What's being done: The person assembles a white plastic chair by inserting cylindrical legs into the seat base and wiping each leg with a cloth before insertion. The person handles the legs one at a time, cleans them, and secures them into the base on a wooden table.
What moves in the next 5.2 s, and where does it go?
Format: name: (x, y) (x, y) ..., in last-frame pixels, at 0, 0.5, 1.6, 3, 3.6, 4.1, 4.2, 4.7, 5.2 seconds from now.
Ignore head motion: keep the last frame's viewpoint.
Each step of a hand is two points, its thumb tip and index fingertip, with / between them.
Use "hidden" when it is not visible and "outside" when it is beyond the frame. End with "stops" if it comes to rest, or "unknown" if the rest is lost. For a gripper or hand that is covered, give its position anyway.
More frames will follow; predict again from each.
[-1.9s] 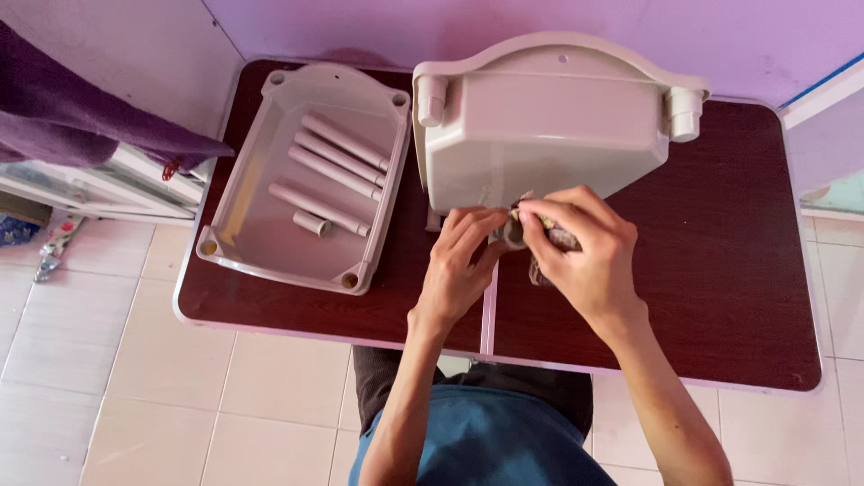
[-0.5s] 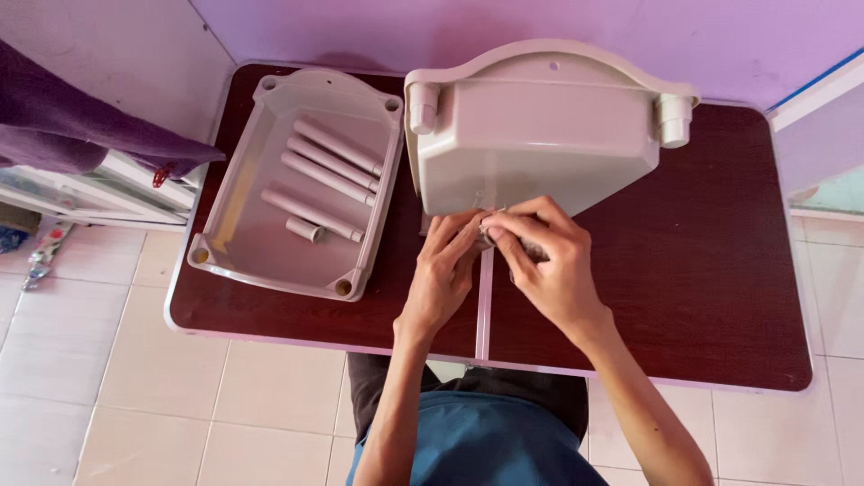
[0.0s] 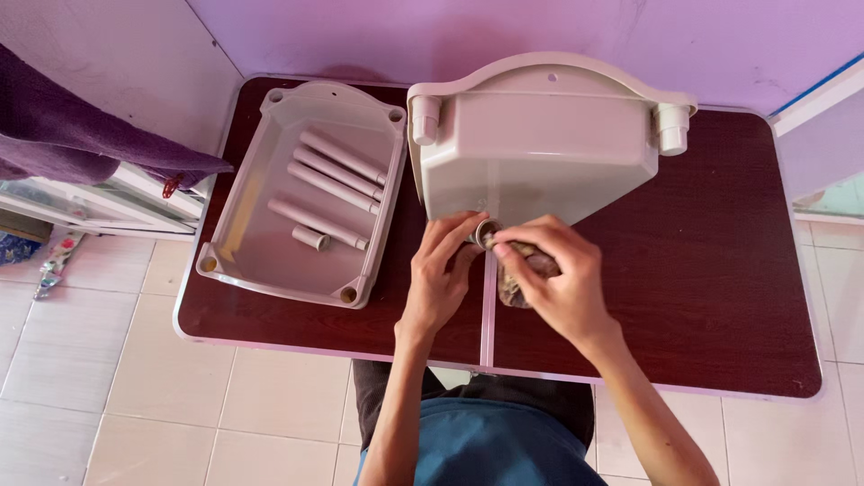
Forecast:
white plastic seat base: (544, 144) (544, 144) (544, 144) (540, 130) (507, 107) (489, 100) stops
short white plastic leg: (483, 235) (479, 228) (454, 232) (511, 151) (503, 133) (508, 143) (512, 150) (499, 160) (504, 156)
crumpled brown cloth: (524, 273) (528, 246) (484, 255) (491, 272) stops
left hand: (478, 247)/(483, 213) (470, 245)/(476, 208) (456, 245)/(454, 215) (427, 85)/(432, 74) (436, 99)/(439, 104) (414, 98)/(438, 110) (433, 101)/(455, 117) (423, 111)/(462, 107) (427, 114)/(460, 107)
right hand: (499, 245)/(498, 237) (499, 225)/(497, 221) (465, 258)/(473, 251) (539, 161)/(531, 141) (520, 155)/(525, 128) (527, 161)/(529, 136) (522, 166)/(530, 140) (506, 176)/(519, 145) (502, 161)/(521, 144)

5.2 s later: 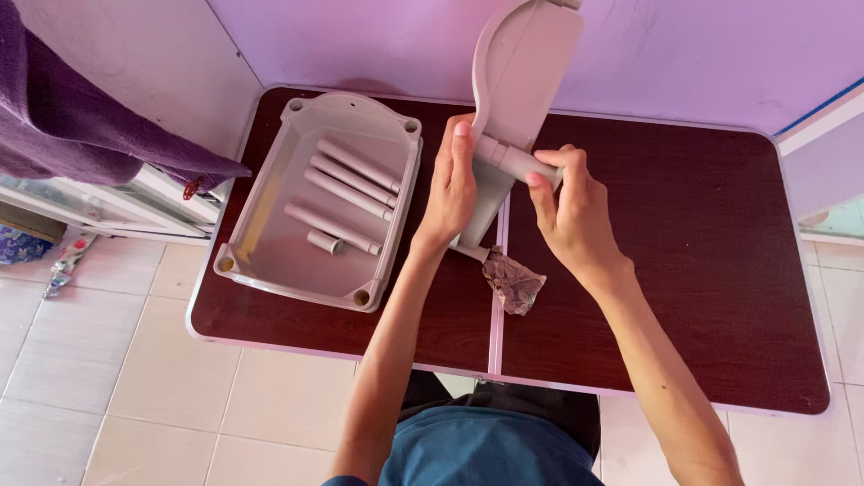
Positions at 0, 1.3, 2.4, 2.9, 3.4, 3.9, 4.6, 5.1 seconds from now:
left hand: (459, 127)/(489, 121) (463, 133)/(488, 127) (459, 136)/(483, 128) (458, 132)/(484, 125) (458, 135)/(487, 126) (461, 136)/(486, 128) (467, 142)/(490, 128) (472, 140)/(493, 132)
right hand: (527, 173)/(546, 157) (546, 137)/(539, 186) (542, 145)/(544, 185) (540, 139)/(541, 187) (543, 144)/(543, 193) (541, 144)/(545, 192) (529, 152)/(536, 178) (536, 143)/(530, 193)

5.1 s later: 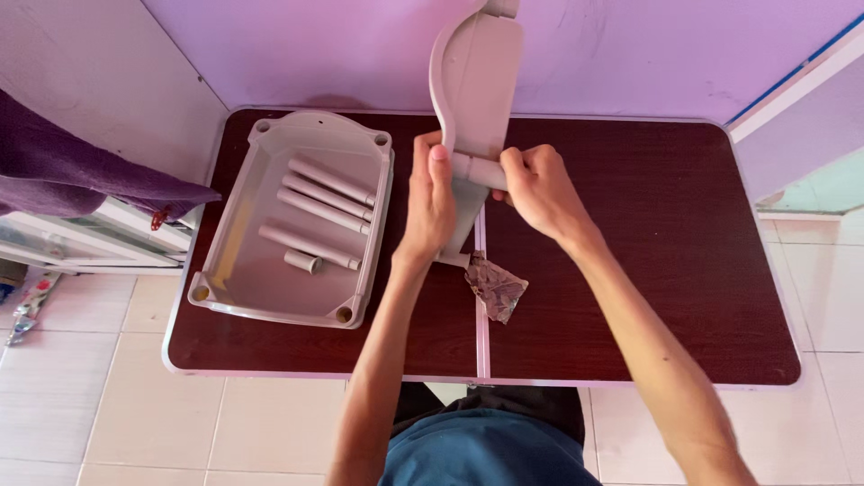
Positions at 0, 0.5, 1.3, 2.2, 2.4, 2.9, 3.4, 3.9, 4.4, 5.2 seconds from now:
white plastic seat base: (473, 121) (471, 115) (480, 117) (526, 157) (526, 160) (520, 156) (522, 156) (525, 155) (524, 153) (464, 121)
short white plastic leg: (489, 174) (469, 173) (489, 169) (442, 191) (439, 194) (435, 188) (425, 182) (429, 180) (436, 185) (462, 171)
left hand: (436, 149)/(457, 139) (406, 138)/(439, 122) (434, 143)/(457, 130) (421, 213)/(411, 119) (443, 233)/(406, 128) (446, 234)/(404, 127) (398, 197)/(396, 109) (384, 159)/(410, 119) (388, 120)/(416, 117) (409, 151)/(422, 149)
right hand: (500, 146)/(499, 195) (475, 178)/(485, 176) (507, 147)/(500, 194) (459, 246)/(446, 113) (467, 246)/(444, 116) (457, 234)/(440, 122) (448, 232)/(443, 105) (451, 220)/(438, 119) (458, 228)/(441, 129) (493, 156)/(488, 193)

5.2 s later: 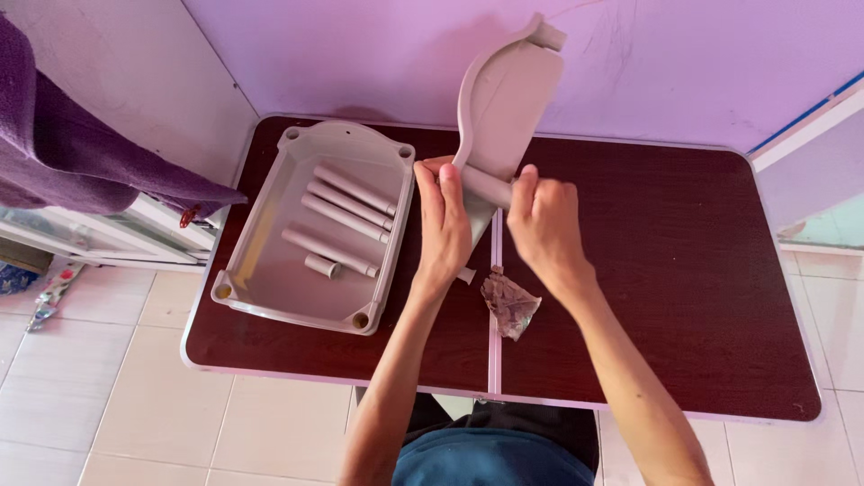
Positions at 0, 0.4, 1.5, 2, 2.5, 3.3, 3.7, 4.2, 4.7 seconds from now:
white plastic seat base: (499, 142) (496, 137) (494, 136) (498, 135) (495, 134) (502, 140) (556, 143) (514, 111) (539, 133)
short white plastic leg: (491, 189) (496, 183) (485, 180) (487, 182) (492, 180) (510, 189) (574, 189) (481, 153) (405, 169)
left hand: (444, 167)/(455, 166) (451, 166)/(459, 163) (451, 164)/(455, 164) (455, 169)/(459, 132) (450, 165)/(455, 126) (476, 216)/(477, 221) (517, 215)/(532, 194) (437, 178)/(446, 158) (410, 197)/(425, 161)
right hand: (523, 177)/(516, 213) (521, 174)/(511, 207) (506, 154)/(521, 203) (518, 159)/(523, 206) (522, 156)/(506, 197) (538, 146)/(515, 155) (579, 164)/(583, 145) (556, 207)/(551, 200) (655, 204)/(629, 191)

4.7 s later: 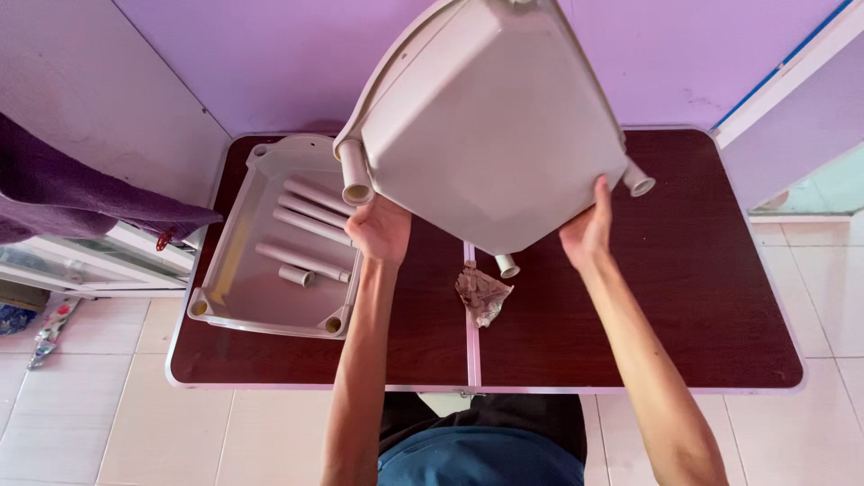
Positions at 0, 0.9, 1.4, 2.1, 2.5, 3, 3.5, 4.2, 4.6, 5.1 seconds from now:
white plastic seat base: (489, 128) (528, 187) (518, 199) stops
short white plastic leg: (355, 173) (663, 175) (647, 183) (646, 197) stops
short white plastic leg: (297, 275) (297, 275) (297, 275) (297, 275) (297, 275) (287, 275) (319, 246) (425, 268) (445, 225) (446, 275)
crumpled brown cloth: (482, 293) (482, 293) (482, 293) (482, 293) (482, 293) (482, 293) (482, 293) (468, 293) (479, 289) (504, 291)
left hand: (368, 200)/(382, 165) (396, 211)/(386, 192) (406, 213)/(396, 189) (404, 224)/(386, 192) (393, 236)/(379, 207) (239, 277)/(238, 261) (277, 264)/(273, 251) (416, 261)/(437, 243) (436, 226)/(436, 183) (460, 278)/(459, 268)
right hand: (605, 185)/(588, 177) (612, 194)/(646, 180) (590, 213)/(624, 197) (579, 234)/(604, 224) (525, 258)/(533, 243) (295, 287)/(292, 265) (322, 267)/(332, 247) (458, 313)/(477, 282) (499, 282)/(495, 271) (515, 282)/(529, 255)

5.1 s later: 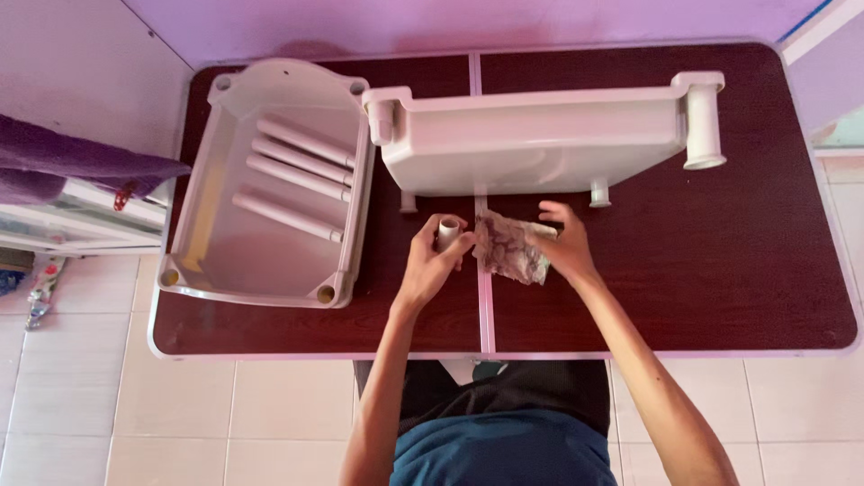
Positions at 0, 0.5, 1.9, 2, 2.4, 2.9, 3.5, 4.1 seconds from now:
short white plastic leg: (448, 234) (461, 232) (443, 221) (438, 220) (453, 206) (475, 249) (453, 242) (457, 246)
crumpled brown cloth: (514, 248) (509, 244) (500, 225) (502, 220) (551, 188) (498, 228) (479, 240) (484, 261)
left hand: (464, 237)/(463, 225) (485, 236)/(473, 228) (493, 225)/(459, 215) (490, 220)/(457, 216) (457, 187)/(464, 192) (459, 222)/(475, 209) (447, 252)/(447, 221) (450, 255)/(451, 224)
right hand: (527, 236)/(543, 205) (533, 224)/(537, 211) (516, 220)/(522, 222) (520, 216)/(526, 216) (562, 173)/(557, 167) (501, 237)/(491, 223) (474, 246)/(475, 230) (469, 256)/(466, 250)

